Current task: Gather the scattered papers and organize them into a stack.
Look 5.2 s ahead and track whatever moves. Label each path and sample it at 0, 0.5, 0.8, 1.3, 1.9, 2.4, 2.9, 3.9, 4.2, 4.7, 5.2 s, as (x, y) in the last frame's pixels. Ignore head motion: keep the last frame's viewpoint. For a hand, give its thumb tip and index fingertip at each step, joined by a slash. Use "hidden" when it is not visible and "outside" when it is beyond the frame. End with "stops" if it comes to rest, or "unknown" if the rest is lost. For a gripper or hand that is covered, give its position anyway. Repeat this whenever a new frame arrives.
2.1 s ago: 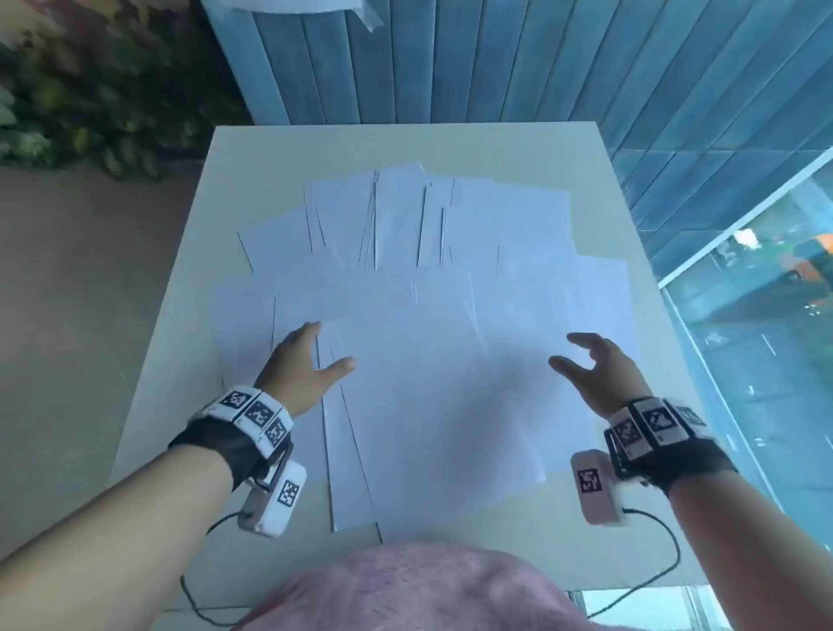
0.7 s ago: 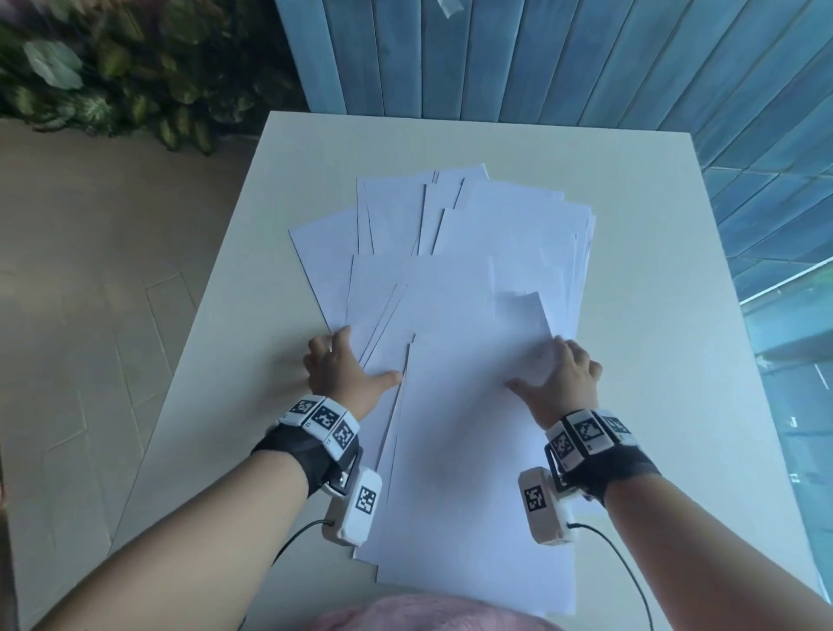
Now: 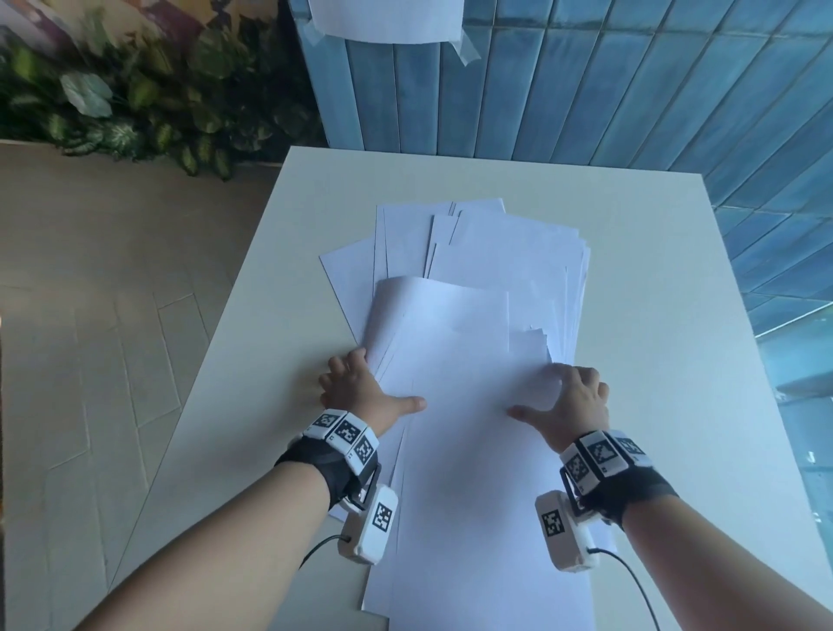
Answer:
stack of white paper sheets: (466, 384) (467, 362) (462, 359) (459, 372) (460, 401) (461, 404) (461, 397) (458, 360) (460, 363) (466, 371) (483, 373)
left hand: (425, 402)/(360, 352) (409, 317)/(341, 307) (407, 320)/(359, 296) (411, 330)/(359, 311) (431, 421)/(369, 389) (410, 427)/(360, 417) (397, 406)/(355, 383) (423, 361)/(359, 354) (427, 363)/(368, 346) (434, 359)/(390, 349) (446, 358)/(413, 336)
right hand: (508, 409)/(548, 369) (521, 332)/(578, 302) (508, 343)/(543, 300) (515, 338)/(550, 307) (499, 419)/(544, 381) (520, 448)/(545, 429) (530, 424)/(541, 419) (491, 358)/(522, 342) (501, 367)/(528, 339) (498, 376)/(520, 365) (513, 373)/(549, 352)

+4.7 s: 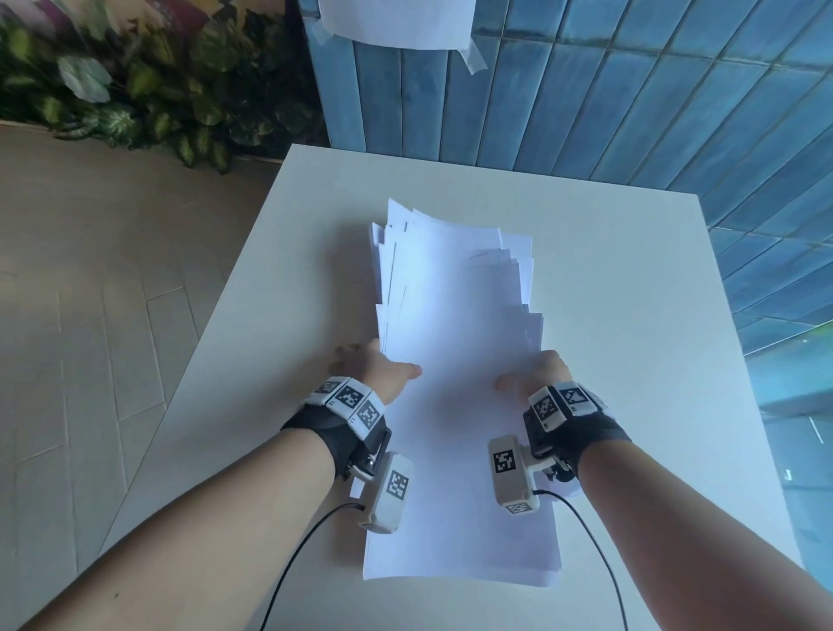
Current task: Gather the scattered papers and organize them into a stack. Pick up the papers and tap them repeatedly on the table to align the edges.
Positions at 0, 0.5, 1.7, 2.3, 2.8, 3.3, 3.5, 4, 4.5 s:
stack of white paper sheets: (459, 380) (477, 383) (476, 390) (450, 408) (412, 419) (448, 420) (457, 419) (492, 416) (500, 284)
left hand: (428, 366)/(384, 354) (440, 366)/(407, 342) (424, 360)/(390, 352) (416, 372)/(398, 367) (378, 375)/(348, 345) (432, 388)/(413, 382) (442, 389)/(436, 386) (478, 387)/(440, 379) (449, 295)/(435, 281)
right hand: (491, 387)/(513, 377) (506, 384)/(543, 364) (511, 387)/(545, 366) (496, 393)/(503, 380) (453, 403)/(463, 362) (462, 398)/(477, 364) (479, 395)/(489, 358) (544, 396)/(540, 371) (558, 320)/(561, 304)

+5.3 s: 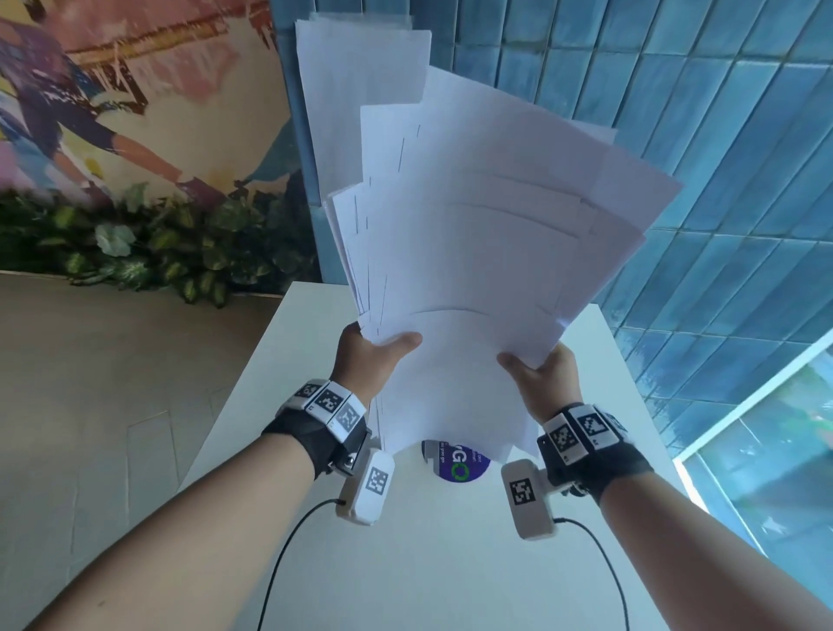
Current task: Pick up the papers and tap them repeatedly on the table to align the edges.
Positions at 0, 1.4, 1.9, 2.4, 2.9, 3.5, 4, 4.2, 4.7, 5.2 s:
stack of white paper sheets: (466, 286) (451, 375) (453, 369) (451, 364) (444, 375) stops
left hand: (425, 329)/(392, 323) (403, 373)/(371, 364) (394, 354)/(378, 327) (386, 346)/(370, 325) (405, 383)/(380, 353) (407, 371)/(376, 338) (400, 375)/(385, 357) (392, 356)/(380, 343) (403, 354)/(360, 313) (400, 372)/(390, 353)
right hand: (503, 354)/(507, 344) (491, 376)/(512, 357) (499, 360)/(506, 357) (495, 347)/(508, 333) (480, 382)/(490, 371) (489, 369)/(514, 344) (487, 375)/(503, 352) (490, 365)/(498, 351) (486, 370)/(502, 349) (488, 369)/(501, 345)

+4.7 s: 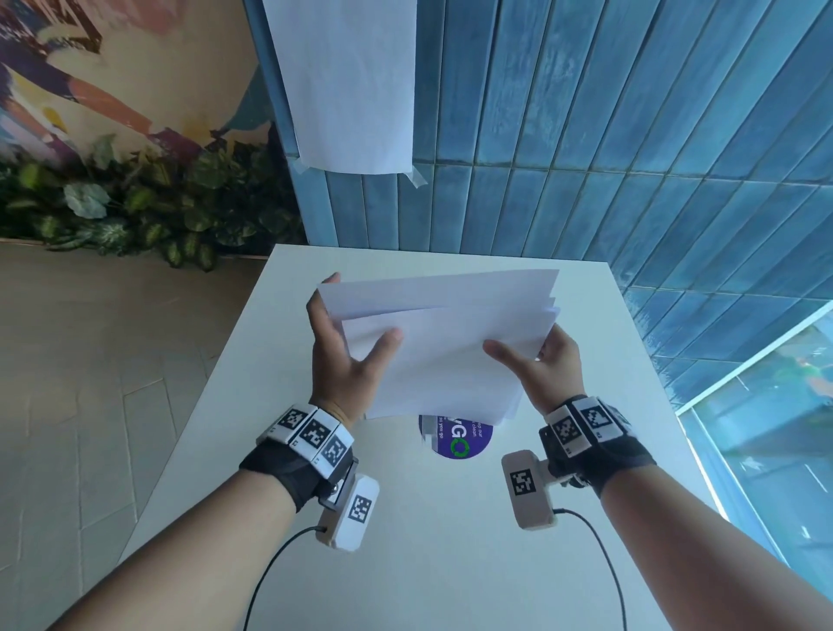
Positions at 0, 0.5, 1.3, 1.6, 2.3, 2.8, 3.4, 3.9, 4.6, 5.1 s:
stack of white paper sheets: (440, 349) (443, 346) (450, 342) (447, 331) (442, 331) (437, 344) (439, 342) (432, 371) (430, 375) (428, 385)
left hand: (394, 332)/(342, 285) (392, 349)/(380, 328) (394, 359)/(370, 323) (379, 355)/(367, 353) (397, 316)/(368, 292) (393, 347)/(374, 323) (382, 351)/(373, 335) (371, 388)/(362, 369) (390, 366)/(380, 349) (395, 373)/(388, 351)
right hand: (489, 346)/(507, 322) (491, 344)/(505, 316) (488, 361)/(500, 336) (493, 355)/(501, 338) (497, 278)/(499, 274) (521, 270)/(512, 302) (483, 347)/(490, 330) (481, 373)/(484, 359) (485, 371)/(511, 333) (432, 356)/(427, 312)

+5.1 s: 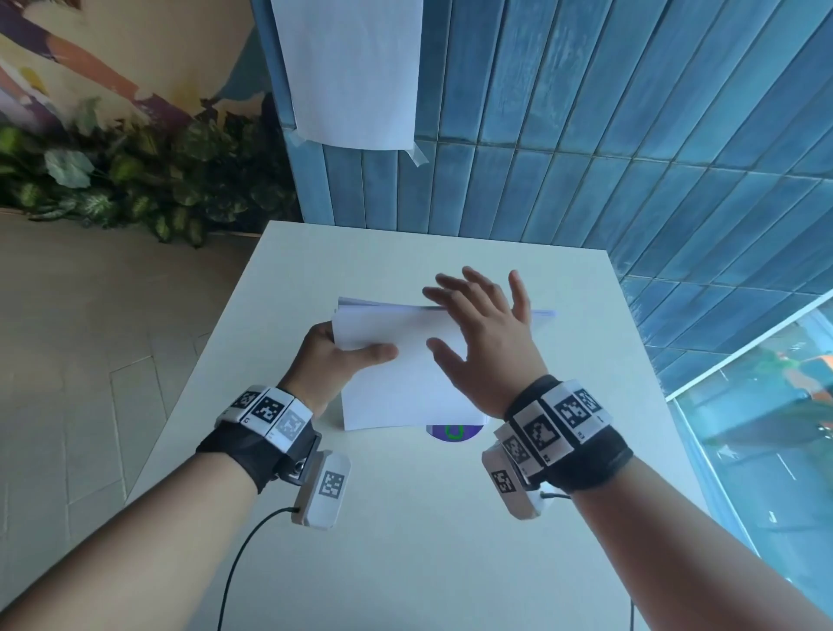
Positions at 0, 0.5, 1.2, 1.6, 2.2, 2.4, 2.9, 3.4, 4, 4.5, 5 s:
stack of white paper sheets: (427, 367) (436, 354) (446, 328) (433, 366) (434, 330) (430, 335) (428, 350) (429, 360) (427, 362) (430, 368) (423, 364)
left hand: (394, 354)/(387, 332) (417, 329)/(407, 314) (335, 317)/(330, 311) (351, 347)/(336, 337) (357, 326)/(347, 311) (357, 345)/(337, 327) (356, 351)/(335, 326) (359, 359)/(338, 335) (350, 363)/(335, 342) (354, 379)/(342, 359) (358, 332)/(351, 328)
right hand: (433, 338)/(429, 293) (444, 292)/(439, 268) (530, 309)/(532, 293) (514, 371)/(518, 354) (498, 342)/(508, 339) (494, 354)/(509, 341) (495, 353)/(510, 342) (493, 367)/(507, 351) (502, 370)/(514, 357) (497, 384)/(508, 368) (505, 348)/(570, 314)

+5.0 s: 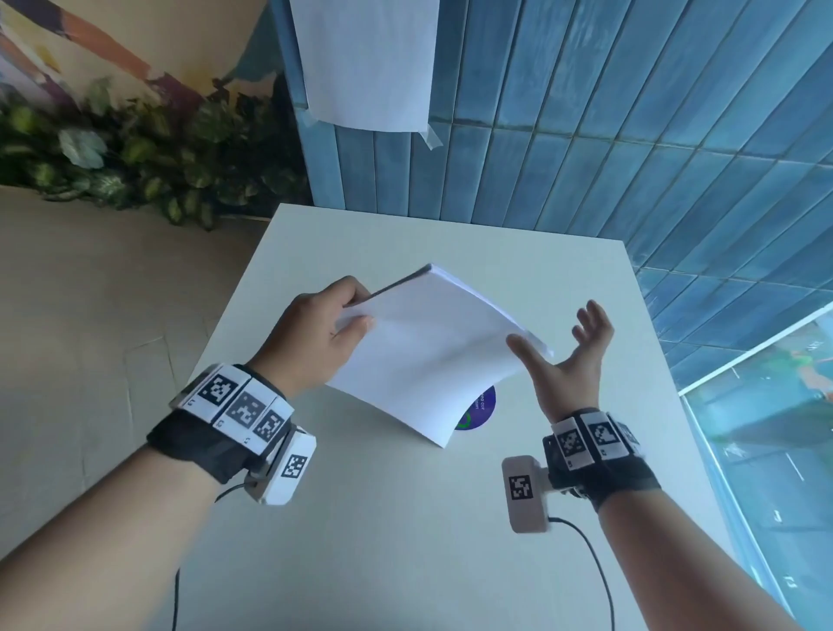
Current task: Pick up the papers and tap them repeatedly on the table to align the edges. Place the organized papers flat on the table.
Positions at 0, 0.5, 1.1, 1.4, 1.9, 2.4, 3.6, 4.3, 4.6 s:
stack of white paper sheets: (432, 351) (437, 371) (458, 328) (461, 347) (459, 343) (458, 337) (457, 338) (453, 427) (457, 423)
left hand: (367, 316)/(360, 313) (388, 329)/(386, 317) (391, 316)/(385, 298) (405, 340)/(388, 320) (397, 311)/(387, 289) (397, 324)/(388, 304) (395, 345)/(385, 328) (407, 409)/(395, 404) (404, 404)/(389, 394)
right hand: (516, 337)/(585, 304) (477, 327)/(473, 322) (522, 324)/(527, 307) (511, 344)/(539, 320) (518, 328)/(543, 317) (510, 337)/(528, 315) (505, 350)/(514, 334) (508, 411)/(517, 395) (510, 412)/(516, 398)

